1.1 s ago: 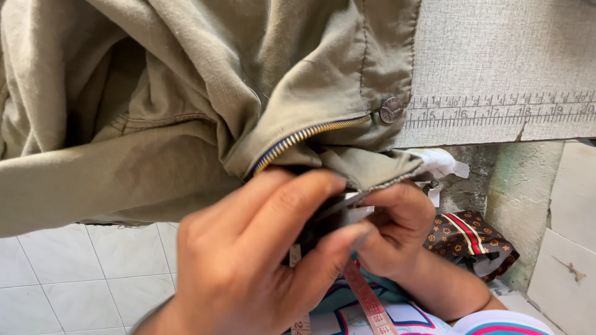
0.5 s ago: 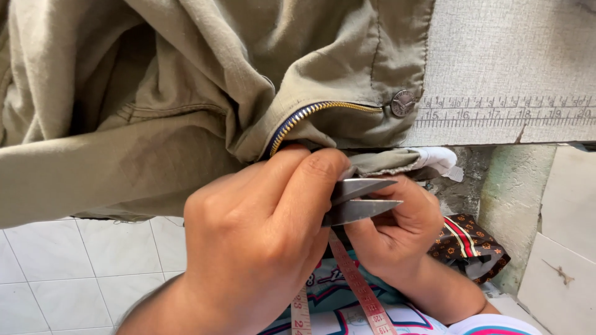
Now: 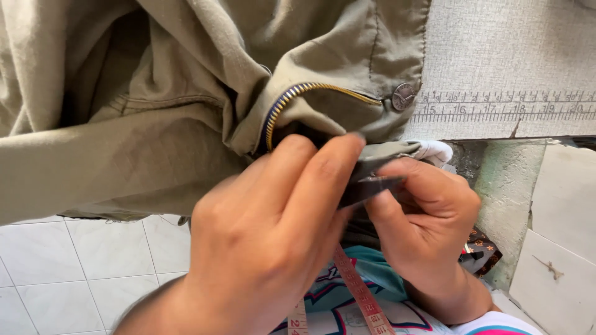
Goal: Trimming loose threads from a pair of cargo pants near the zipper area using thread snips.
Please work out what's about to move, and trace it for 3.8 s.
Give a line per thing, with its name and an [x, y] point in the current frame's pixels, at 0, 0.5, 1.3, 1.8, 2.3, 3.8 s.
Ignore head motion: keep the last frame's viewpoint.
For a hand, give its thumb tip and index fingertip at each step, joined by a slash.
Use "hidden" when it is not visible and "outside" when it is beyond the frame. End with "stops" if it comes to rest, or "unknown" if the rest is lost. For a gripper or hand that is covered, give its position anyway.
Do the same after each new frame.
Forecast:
olive green cargo pants: [228, 107] [225, 111] [230, 110] [235, 109] [227, 107] [204, 96]
metal thread snips: [356, 188] [343, 199] [350, 188] [351, 203] [333, 177] [321, 268]
left hand: [327, 177]/[343, 156] [326, 214]/[329, 188] [334, 198]/[336, 190] [292, 195]/[332, 180] [341, 195]/[334, 132] [319, 280]/[313, 234]
right hand: [374, 182]/[372, 187] [369, 190]/[372, 192] [366, 196]/[370, 208] [363, 200]/[365, 198] [360, 189]/[363, 187] [424, 177]/[398, 156]

